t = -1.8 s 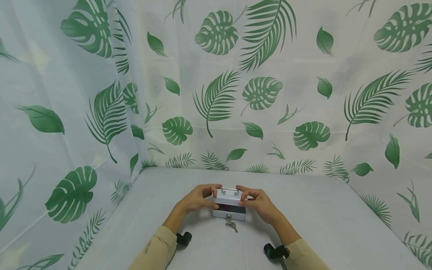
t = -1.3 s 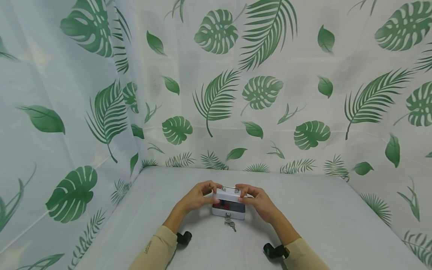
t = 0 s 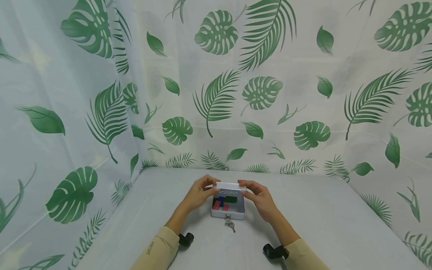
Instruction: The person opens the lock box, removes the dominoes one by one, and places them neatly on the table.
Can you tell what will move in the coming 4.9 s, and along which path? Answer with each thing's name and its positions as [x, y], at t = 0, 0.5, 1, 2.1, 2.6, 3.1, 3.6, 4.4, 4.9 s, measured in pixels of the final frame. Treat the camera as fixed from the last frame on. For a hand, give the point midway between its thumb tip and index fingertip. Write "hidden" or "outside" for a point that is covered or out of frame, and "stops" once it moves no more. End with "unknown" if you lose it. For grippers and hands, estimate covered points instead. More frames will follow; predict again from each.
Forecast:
left hand: [224, 187] [224, 183] [225, 179] [224, 176] [225, 175] [221, 176] [223, 193] [223, 196] unknown
right hand: [247, 189] [247, 185] [248, 181] [248, 178] [246, 178] [250, 175] [253, 176] [246, 183] [239, 189]

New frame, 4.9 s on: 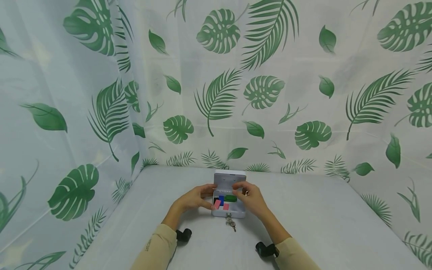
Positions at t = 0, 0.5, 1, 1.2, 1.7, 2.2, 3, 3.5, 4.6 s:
right hand: [240, 189] [239, 195] [239, 198] [239, 199] [240, 201] [239, 203] stops

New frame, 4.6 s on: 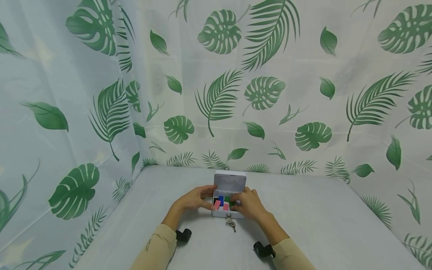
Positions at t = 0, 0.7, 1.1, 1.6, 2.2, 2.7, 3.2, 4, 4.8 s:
green domino: [232, 202] [232, 203] [232, 202] [233, 200] [236, 198] [238, 196] [241, 193] [246, 195] [250, 198]
right hand: [238, 205] [238, 204] [238, 204] [239, 201] [242, 198] [244, 196] [248, 194] [252, 196] [257, 199]

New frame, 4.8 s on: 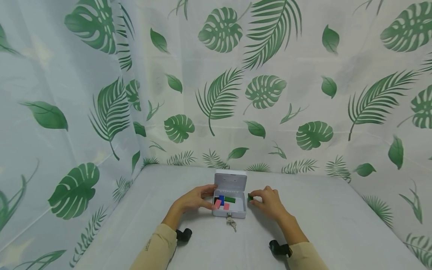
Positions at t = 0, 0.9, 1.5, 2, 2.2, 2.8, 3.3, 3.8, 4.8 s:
right hand: [257, 199] [258, 204] [258, 204] [255, 194] [255, 193] [250, 191] [247, 193] [245, 194] [243, 195]

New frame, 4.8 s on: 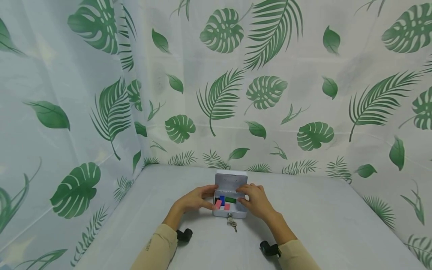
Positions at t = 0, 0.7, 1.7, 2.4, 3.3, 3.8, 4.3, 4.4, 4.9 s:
right hand: [243, 195] [242, 199] [238, 200] [238, 203] [237, 203] [237, 205] [237, 204] stops

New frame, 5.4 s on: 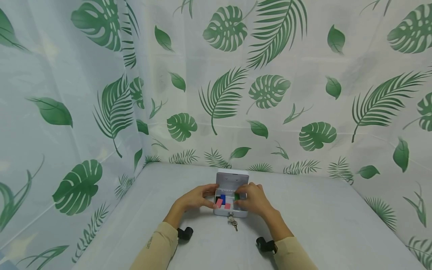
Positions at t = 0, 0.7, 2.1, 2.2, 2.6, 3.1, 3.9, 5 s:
green domino: [237, 197] [241, 195] [252, 195] [252, 195] [254, 196] [256, 196] [257, 198] [258, 201]
right hand: [241, 198] [245, 196] [257, 195] [258, 196] [259, 197] [261, 197] [262, 199] [263, 202]

